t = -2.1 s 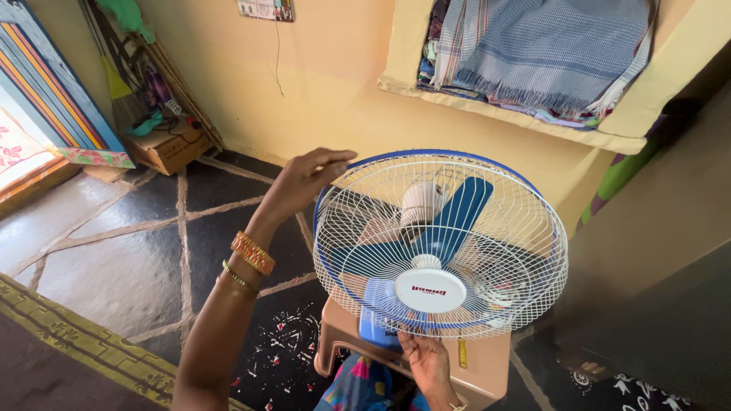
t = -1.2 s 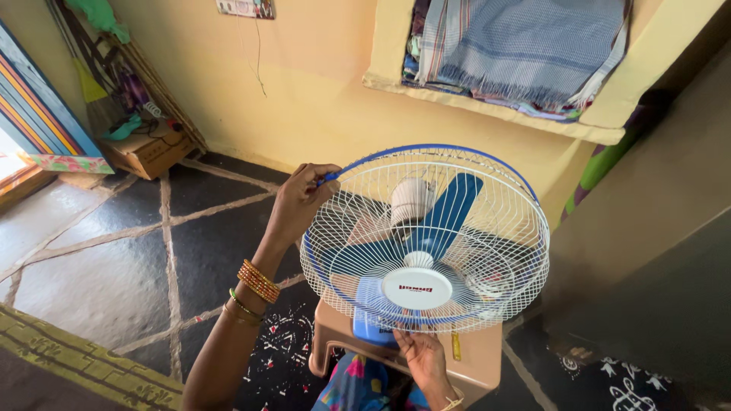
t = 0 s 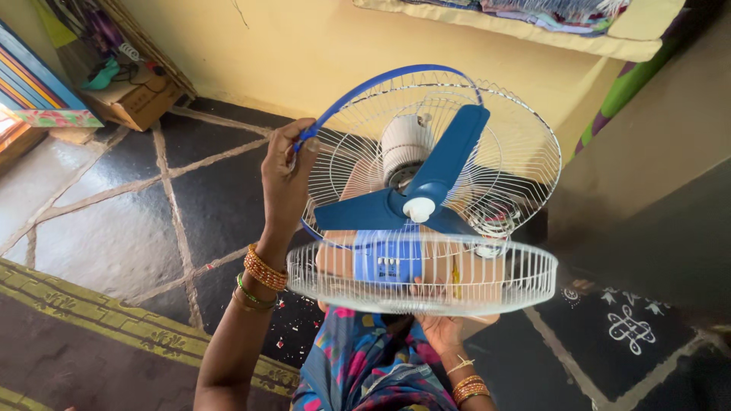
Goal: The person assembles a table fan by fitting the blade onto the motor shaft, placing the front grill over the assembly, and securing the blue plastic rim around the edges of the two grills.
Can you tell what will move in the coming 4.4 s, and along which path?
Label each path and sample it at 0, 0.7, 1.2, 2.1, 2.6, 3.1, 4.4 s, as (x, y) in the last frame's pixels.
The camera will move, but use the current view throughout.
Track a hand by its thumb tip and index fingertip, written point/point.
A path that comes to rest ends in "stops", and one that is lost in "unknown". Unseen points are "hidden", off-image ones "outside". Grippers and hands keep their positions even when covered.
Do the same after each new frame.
white wire front fan grill: (421, 277) (397, 356) (405, 371) stops
blue plastic rim ring: (391, 160) (387, 151) (390, 165) (442, 131) (446, 153) (437, 161) (422, 169)
left hand: (317, 142)/(313, 124) (304, 139)/(301, 124) (300, 130)/(301, 118) (399, 51)/(399, 27) (381, 71)/(380, 53) (352, 91)/(350, 82) (309, 125)/(311, 122)
right hand: (447, 299)/(430, 283) (471, 317)/(457, 304) (578, 215)/(569, 209) (542, 100)/(541, 78) (580, 148)/(576, 123) (571, 158)/(567, 136) (547, 199)/(555, 178)

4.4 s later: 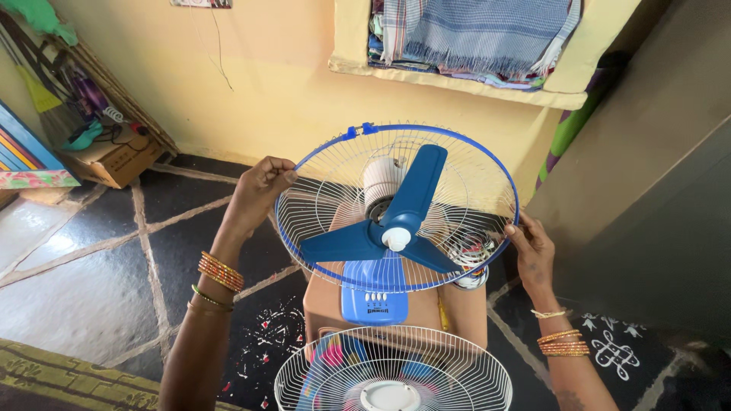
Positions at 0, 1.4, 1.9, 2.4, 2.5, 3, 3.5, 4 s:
white wire front fan grill: (392, 386) (392, 386) (392, 386) (392, 386) (392, 386) (392, 386) (392, 386) (371, 388)
left hand: (294, 174)/(296, 171) (299, 263)/(294, 261) (311, 279)/(301, 279) (333, 287)/(329, 281) (335, 288)/(332, 282) (328, 289)/(329, 282) (285, 333)/(292, 326) (309, 366)/(317, 353)
right hand: (509, 229)/(514, 210) (474, 269)/(484, 252) (464, 279)/(472, 268) (444, 292)/(441, 295) (443, 293)/(441, 295) (445, 297)/(443, 299) (504, 387)/(492, 353) (477, 367)/(468, 348)

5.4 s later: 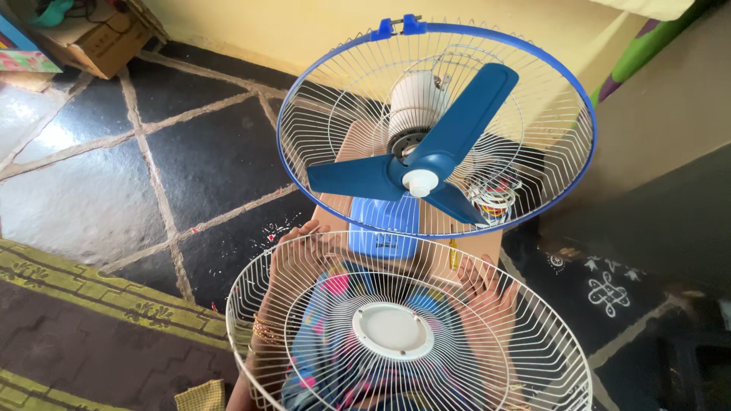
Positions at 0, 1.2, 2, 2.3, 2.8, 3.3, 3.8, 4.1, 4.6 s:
white wire front fan grill: (400, 331) (413, 296) (429, 224) (442, 196) (435, 192) (437, 191) stops
left hand: (286, 241)/(308, 226) (290, 227)/(308, 210) (293, 194)/(324, 199) (291, 183)/(329, 193) (293, 179)/(318, 182) (295, 180)/(305, 181) stops
right hand: (519, 284)/(481, 260) (514, 271)/(477, 254) (523, 258)/(479, 248) (513, 243)/(480, 235) (508, 236)/(476, 233) (510, 234)/(478, 232) (508, 236)/(473, 236) (511, 238)/(476, 235) (516, 235)/(479, 230)

